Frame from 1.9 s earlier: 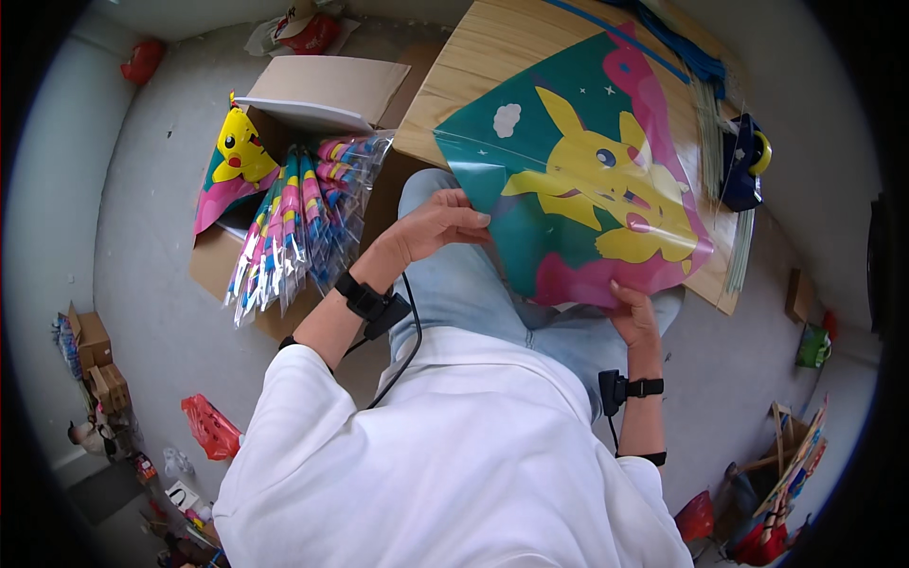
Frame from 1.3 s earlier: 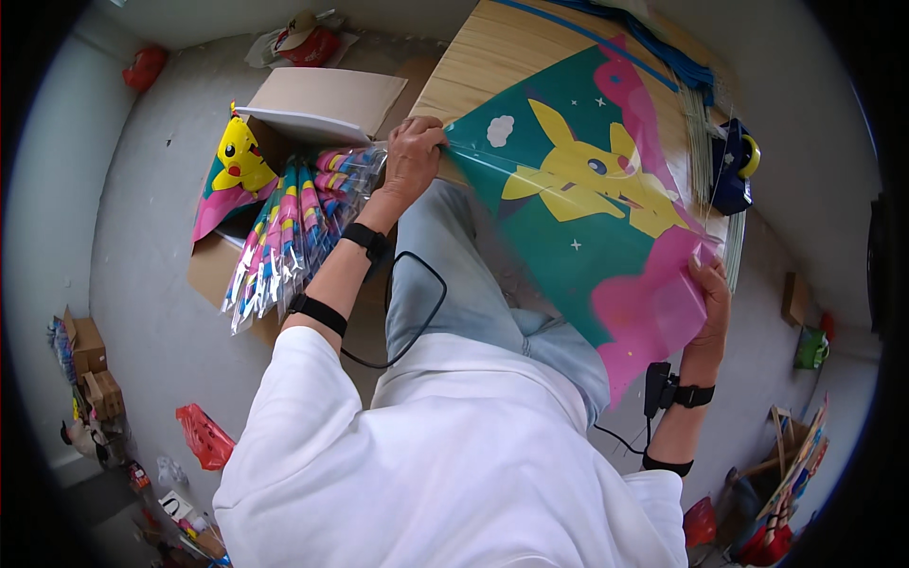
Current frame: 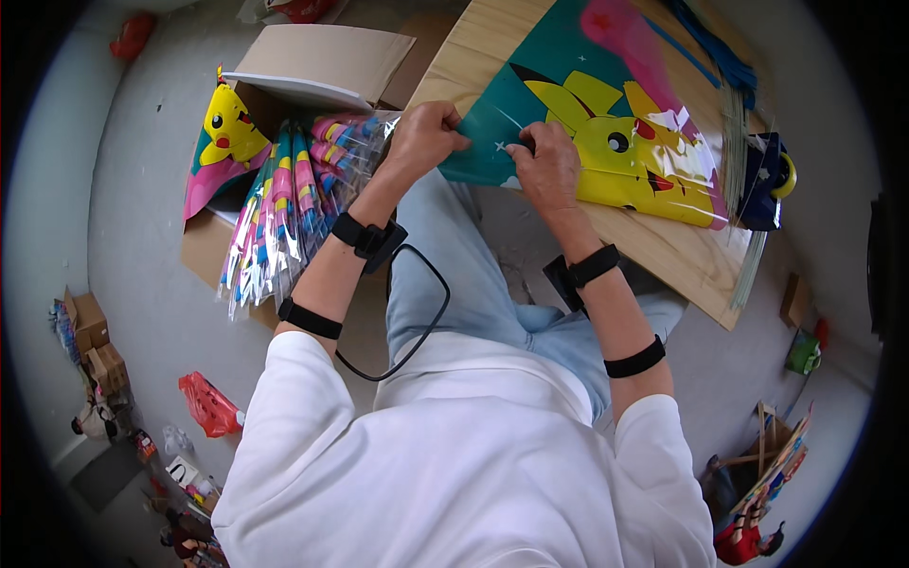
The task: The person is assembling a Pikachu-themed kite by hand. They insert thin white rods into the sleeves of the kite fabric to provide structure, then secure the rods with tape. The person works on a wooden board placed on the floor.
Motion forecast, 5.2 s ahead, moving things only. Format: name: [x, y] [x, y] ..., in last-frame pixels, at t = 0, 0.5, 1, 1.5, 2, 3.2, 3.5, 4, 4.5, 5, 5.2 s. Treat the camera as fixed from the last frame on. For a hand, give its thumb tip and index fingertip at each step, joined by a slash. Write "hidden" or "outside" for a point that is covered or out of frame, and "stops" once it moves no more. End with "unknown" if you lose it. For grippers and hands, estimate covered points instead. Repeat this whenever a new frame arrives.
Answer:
left hand: [462, 140]/[454, 130] [479, 158]/[479, 133] [472, 160]/[470, 132] [470, 162]/[467, 133] [472, 163]/[467, 133] [471, 163]/[468, 134] [470, 162]/[468, 133] [470, 163]/[467, 134] [481, 167]/[471, 124] [481, 181]/[469, 126] [475, 188]/[479, 127]
right hand: [512, 148]/[524, 140] [514, 131]/[527, 123] [514, 124]/[522, 122] [493, 126]/[501, 120] [489, 127]/[501, 122] [490, 123]/[502, 120] [489, 119]/[501, 118] [489, 124]/[502, 121] [502, 123]/[514, 122] [506, 130]/[520, 133] [507, 130]/[521, 132]

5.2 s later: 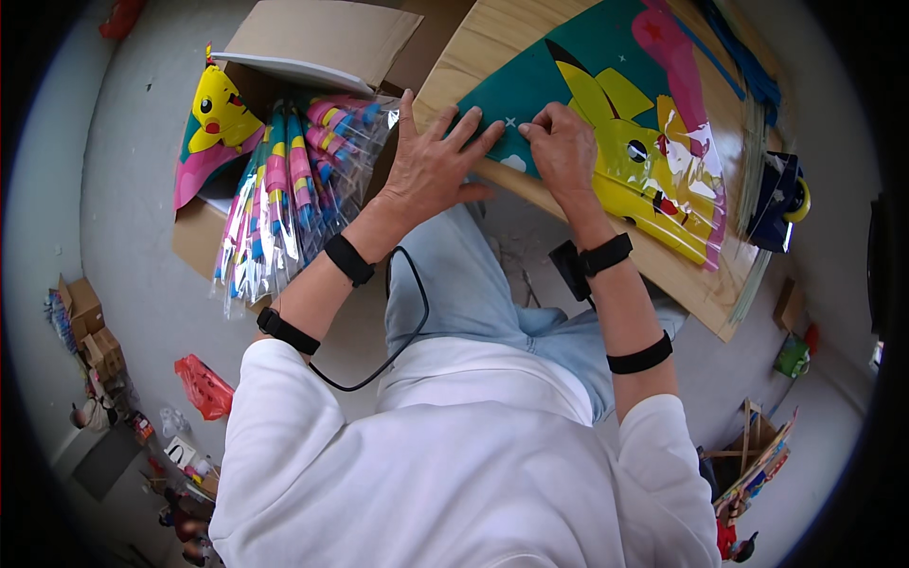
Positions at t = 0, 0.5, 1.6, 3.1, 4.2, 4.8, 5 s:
Pikachu kite sheet: [615, 138] [617, 139] [619, 138] [633, 133] [638, 129] [642, 138] [641, 137]
left hand: [488, 190]/[496, 125] [479, 190]/[496, 124] [488, 204]/[480, 137] [443, 84]/[442, 83] [443, 87]/[441, 78] [499, 120]/[496, 116] [496, 119]/[498, 119]
right hand: [524, 128]/[539, 132] [525, 129]/[539, 132] [514, 137]/[535, 132] [674, 187]/[690, 166] [524, 113]/[528, 106] [521, 113]/[524, 106] [515, 111]/[519, 106]

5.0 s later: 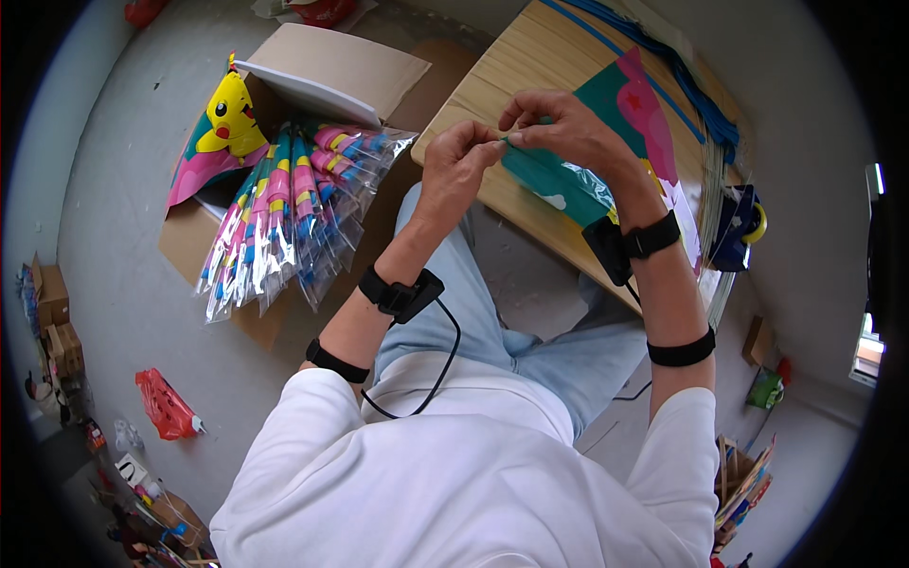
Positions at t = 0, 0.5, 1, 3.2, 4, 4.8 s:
Pikachu kite sheet: [614, 162] [614, 164] [615, 165] [612, 172] [596, 175] [602, 177]
left hand: [499, 145]/[500, 146] [506, 144]/[503, 139] [490, 129]/[500, 145] [498, 135]/[500, 137] [463, 139]/[462, 138] [443, 134]/[442, 133]
right hand: [516, 138]/[518, 136] [511, 132]/[517, 130] [513, 130]/[515, 128] [514, 136]/[515, 132] [596, 129]/[599, 114] [742, 260]/[738, 257]

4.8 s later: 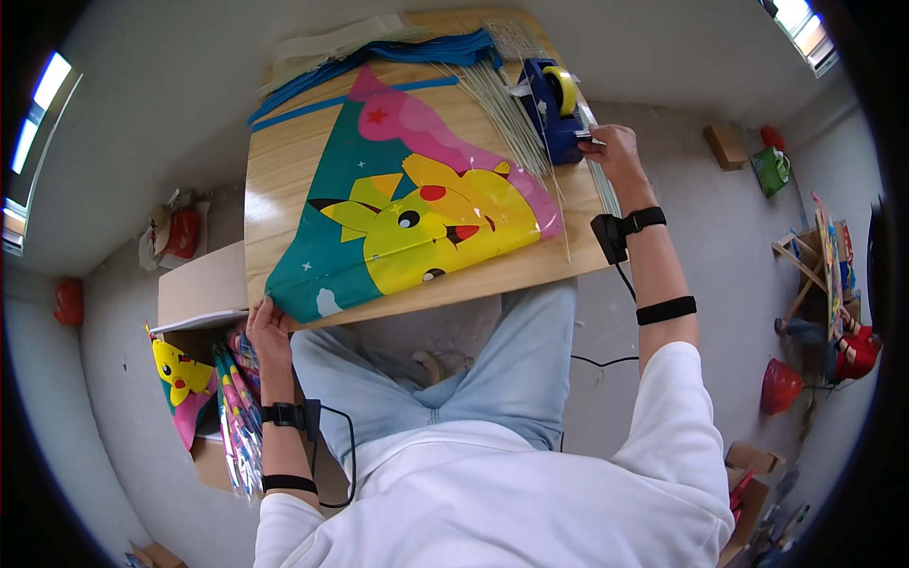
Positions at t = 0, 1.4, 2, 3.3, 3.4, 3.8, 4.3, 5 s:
Pikachu kite sheet: [405, 206] [404, 204] [407, 210] [326, 266] [325, 266] [328, 264] [331, 260] [330, 254]
piece of clear tape: [585, 136] [586, 149] [587, 186] hidden hidden hidden [279, 291] [281, 286]
left hand: [267, 298]/[267, 298] [268, 297]/[268, 296] [269, 295]/[269, 294] [282, 297]/[279, 287] [284, 296]/[279, 286] [284, 291]/[281, 282] [287, 290]/[288, 288] [270, 289]/[277, 287]
right hand: [591, 128]/[588, 129] [589, 145]/[588, 146] [592, 174]/[589, 176] [271, 288]/[267, 287] [275, 289]/[271, 288] [277, 292]/[273, 291] [253, 278]/[242, 271] [292, 283]/[289, 276]

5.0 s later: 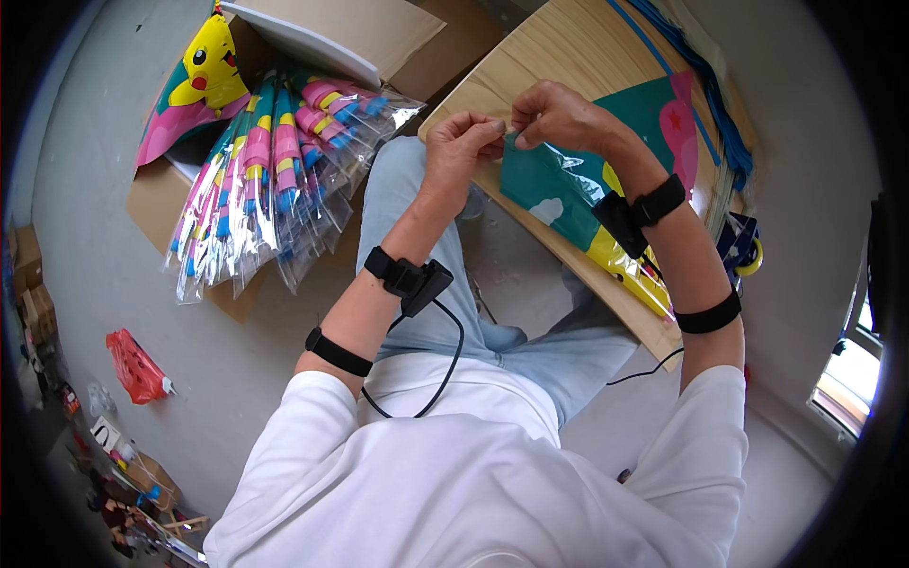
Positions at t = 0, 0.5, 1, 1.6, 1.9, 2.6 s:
Pikachu kite sheet: [604, 185] [601, 184] [598, 181] [595, 179] [600, 188] [626, 199]
left hand: [497, 121]/[501, 126] [488, 123]/[486, 120] [495, 138]/[492, 137] [490, 134]/[491, 133] [444, 127]/[444, 120] [617, 220]/[593, 198]
right hand: [524, 145]/[523, 133] [521, 145]/[522, 132] [508, 132]/[506, 119] [514, 116]/[516, 109] [663, 212]/[679, 200] [660, 266]/[664, 259]

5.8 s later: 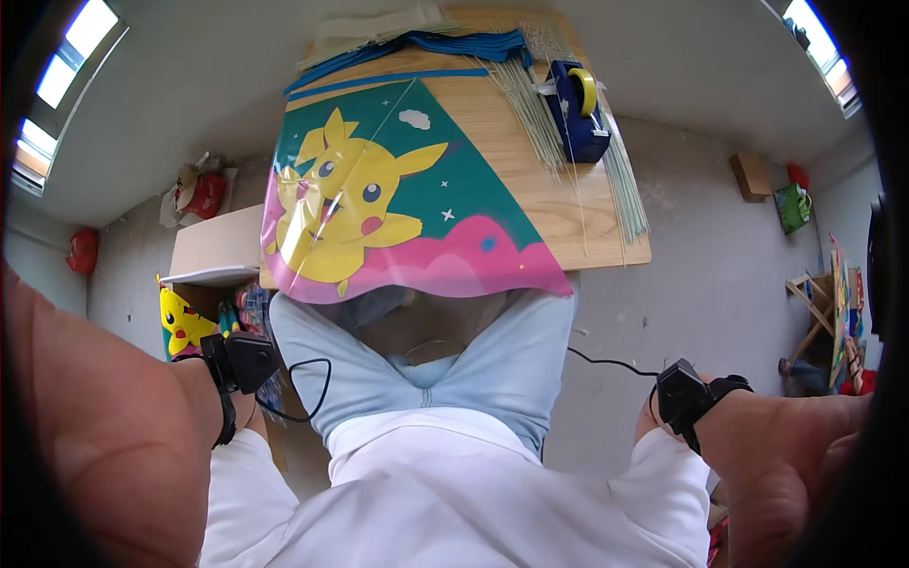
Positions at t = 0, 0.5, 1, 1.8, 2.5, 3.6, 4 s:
thin white rod: hidden hidden hidden [527, 107] [527, 107] [521, 105] [513, 136]
left hand: [230, 378]/[124, 367] [274, 446]/[134, 524] unknown

